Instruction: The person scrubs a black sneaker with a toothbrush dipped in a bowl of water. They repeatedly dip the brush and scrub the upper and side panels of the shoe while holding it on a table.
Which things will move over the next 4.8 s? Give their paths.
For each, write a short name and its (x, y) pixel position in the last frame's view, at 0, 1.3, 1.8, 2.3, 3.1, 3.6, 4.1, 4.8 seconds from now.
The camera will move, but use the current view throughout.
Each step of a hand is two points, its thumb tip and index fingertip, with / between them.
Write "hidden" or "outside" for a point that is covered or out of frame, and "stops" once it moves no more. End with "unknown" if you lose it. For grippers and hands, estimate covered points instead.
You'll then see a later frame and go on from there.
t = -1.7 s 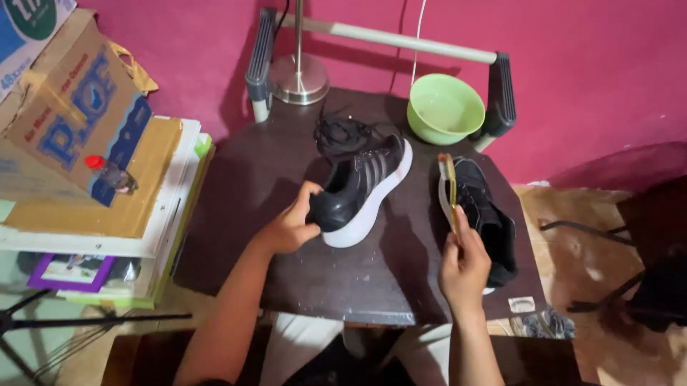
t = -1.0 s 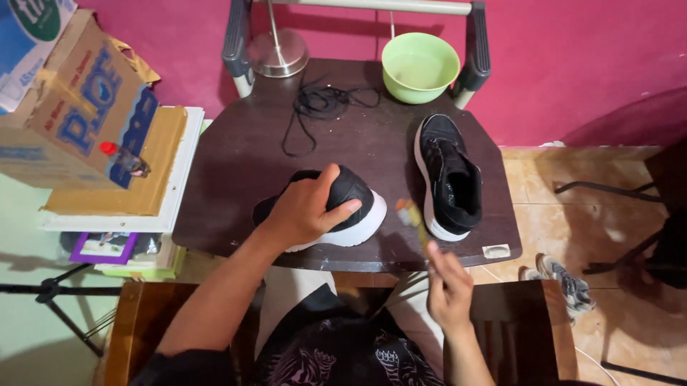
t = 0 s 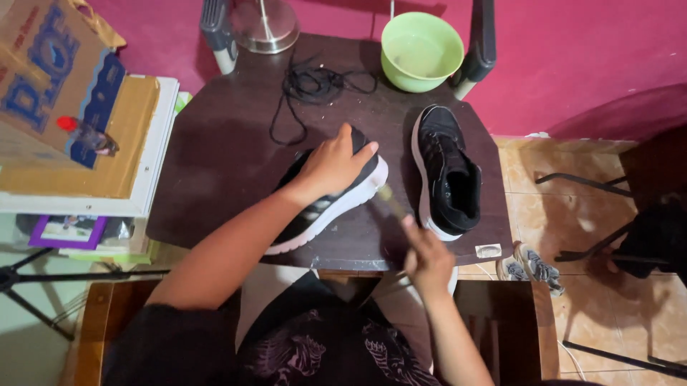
black sneaker with white sole: (322, 202) (327, 180) (308, 180) (309, 183) (315, 185) (317, 185) (309, 183) (310, 185)
yellow toothbrush: (395, 207) (382, 190) (338, 210) (322, 230) (296, 266) (309, 259) (343, 220) (387, 173)
left hand: (376, 144)/(347, 129) (370, 130)/(349, 129) (352, 149)/(339, 137) (346, 145)/(334, 135) (344, 143)/(331, 127) (347, 142)/(329, 130) (349, 152)/(340, 136) (341, 139)/(342, 138)
right hand: (417, 246)/(405, 223) (397, 239)/(389, 211) (361, 258)/(348, 232) (358, 275)/(337, 247) (332, 296)/(311, 281) (341, 300)/(322, 278) (375, 253)/(358, 235) (403, 218)/(394, 190)

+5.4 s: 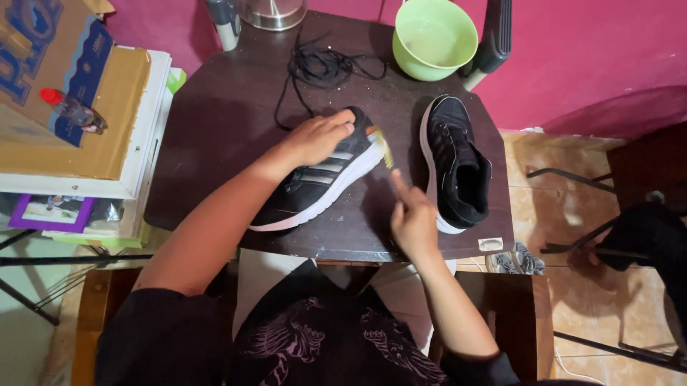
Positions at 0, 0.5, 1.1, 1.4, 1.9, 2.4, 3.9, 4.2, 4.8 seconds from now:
black sneaker with white sole: (320, 174) (318, 174) (331, 155) (337, 169) (336, 182) (265, 158) (249, 150) stops
black sneaker with white sole: (454, 163) (454, 163) (454, 163) (454, 163) (454, 163) (453, 166) (370, 182) (356, 185) (352, 164)
yellow toothbrush: (386, 157) (342, 214) (418, 230) (463, 242) (510, 233) (516, 198) (388, 275) (438, 250) (464, 51)
left hand: (352, 125)/(354, 129) (346, 124)/(356, 124) (357, 170)/(388, 154) (333, 184)/(334, 201) (324, 252)/(317, 212) (273, 222)/(253, 213) (360, 206)/(365, 189) (340, 180)/(365, 172) (343, 157)/(350, 139)
right hand: (402, 203)/(394, 174) (369, 247)/(347, 227) (423, 262)/(425, 244) (456, 276)/(468, 258) (479, 245)/(486, 244) (442, 215)/(489, 198) (346, 251)/(371, 263) (373, 260)/(396, 256) (474, 82)/(467, 71)

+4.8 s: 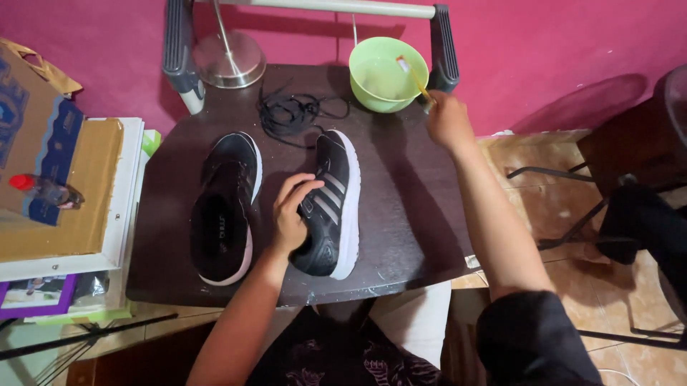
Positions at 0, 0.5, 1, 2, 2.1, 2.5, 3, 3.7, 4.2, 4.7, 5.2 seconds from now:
yellow toothbrush: (416, 80) (403, 78) (413, 65) (404, 52) (404, 50) (407, 48) (407, 54) (410, 48) (407, 56) (405, 53) (410, 49)
right hand: (431, 106)/(423, 97) (409, 81)/(419, 80) (426, 50)/(424, 54) (409, 36)/(420, 49) (410, 36)/(414, 45) (413, 37)/(418, 47) (410, 44)/(416, 47) (419, 38)/(420, 21) (410, 36)/(425, 13) (406, 34)/(414, 32) (416, 32)/(418, 27)

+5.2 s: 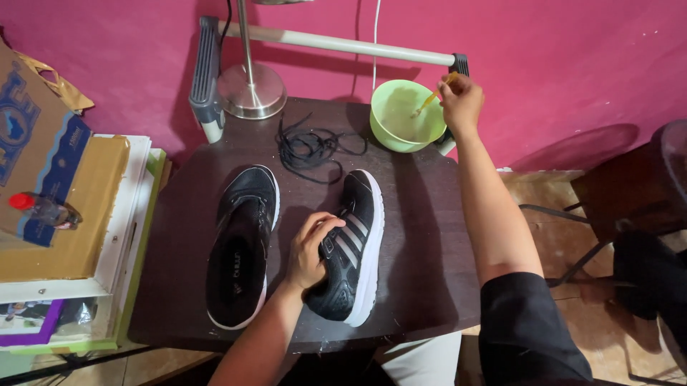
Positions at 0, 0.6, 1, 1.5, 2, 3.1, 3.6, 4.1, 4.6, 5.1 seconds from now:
black sneaker with white sole: (349, 248) (350, 249) (353, 251) (361, 250) (360, 250) (356, 250) (364, 247) (376, 247) (369, 246) (375, 248)
yellow toothbrush: (433, 96) (439, 135) (446, 130) (436, 140) (453, 136) (452, 130) (451, 126) (442, 133) (451, 180) (386, 289)
left hand: (339, 244)/(345, 223) (337, 245)/(345, 226) (338, 246)/(346, 227) (344, 248)/(345, 227) (347, 247)/(342, 226) (331, 245)/(324, 223) (346, 313)/(332, 287) (352, 317)/(347, 297) (329, 304)/(323, 279) (368, 317)/(321, 263)
right hand: (440, 81)/(442, 77) (455, 154)/(459, 146) (463, 154)/(464, 146) (448, 161)/(455, 150) (457, 165)/(462, 153) (457, 164)/(461, 152) (457, 164)/(458, 152) (450, 165)/(452, 153) (455, 219)/(439, 200) (412, 316)/(406, 297)

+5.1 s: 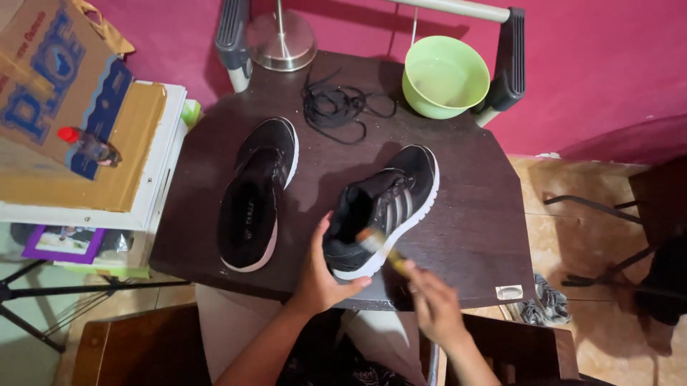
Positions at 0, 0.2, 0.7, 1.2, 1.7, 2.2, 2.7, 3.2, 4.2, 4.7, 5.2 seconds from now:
black sneaker with white sole: (383, 212) (377, 210) (369, 210) (363, 215) (353, 226) (358, 220) (358, 220) (362, 224) (352, 234) stops
yellow toothbrush: (391, 255) (375, 270) (393, 236) (428, 206) (416, 231) (356, 276) (395, 240) (367, 263) (428, 235) (415, 241) (428, 230)
left hand: (367, 279)/(326, 220) (357, 273)/(317, 218) (348, 270)/(310, 211) (339, 274)/(304, 218) (325, 284)/(287, 228) (328, 276)/(292, 220) (338, 281)/(295, 219) (342, 288)/(298, 225) (321, 293)/(292, 238) stops
right hand: (414, 286)/(409, 265) (414, 289)/(401, 276) (423, 267)/(409, 248) (456, 257)/(447, 225) (452, 265)/(447, 271) (404, 291)/(384, 283) (417, 271)/(400, 254) (411, 301)/(391, 281) (468, 272)/(452, 245) (452, 272)/(447, 282) (460, 260)/(449, 266)

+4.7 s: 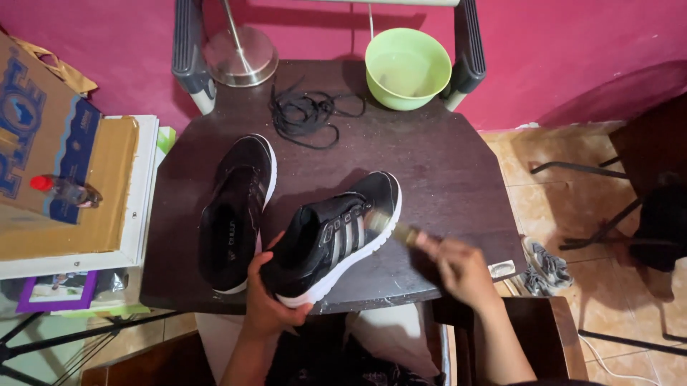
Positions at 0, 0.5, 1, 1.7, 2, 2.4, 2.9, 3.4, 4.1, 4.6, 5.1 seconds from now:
black sneaker with white sole: (334, 238) (333, 240) (352, 244) (354, 236) (363, 239) (370, 245) (371, 243) (355, 242) (347, 236) stops
yellow toothbrush: (400, 232) (412, 219) (415, 199) (422, 189) (401, 210) (433, 202) (446, 191) (430, 183) (421, 194) (406, 209) (405, 198)
left hand: (309, 303)/(272, 253) (310, 302)/(274, 256) (329, 306)/(316, 294) (347, 306)/(351, 300) (347, 303)/(372, 315) (341, 297)/(386, 324) (358, 310)/(386, 326) (350, 320)/(356, 324) (340, 313)/(338, 308) (327, 300)/(325, 298) (327, 300)/(327, 298)
right hand: (441, 257)/(438, 267) (447, 243)/(438, 251) (443, 237)/(430, 210) (449, 238)/(437, 203) (453, 249)/(434, 217) (464, 239)/(453, 213) (472, 240)/(464, 211) (451, 230)/(444, 203) (453, 234)/(442, 209) (446, 247)/(430, 224) (441, 239)/(428, 215)

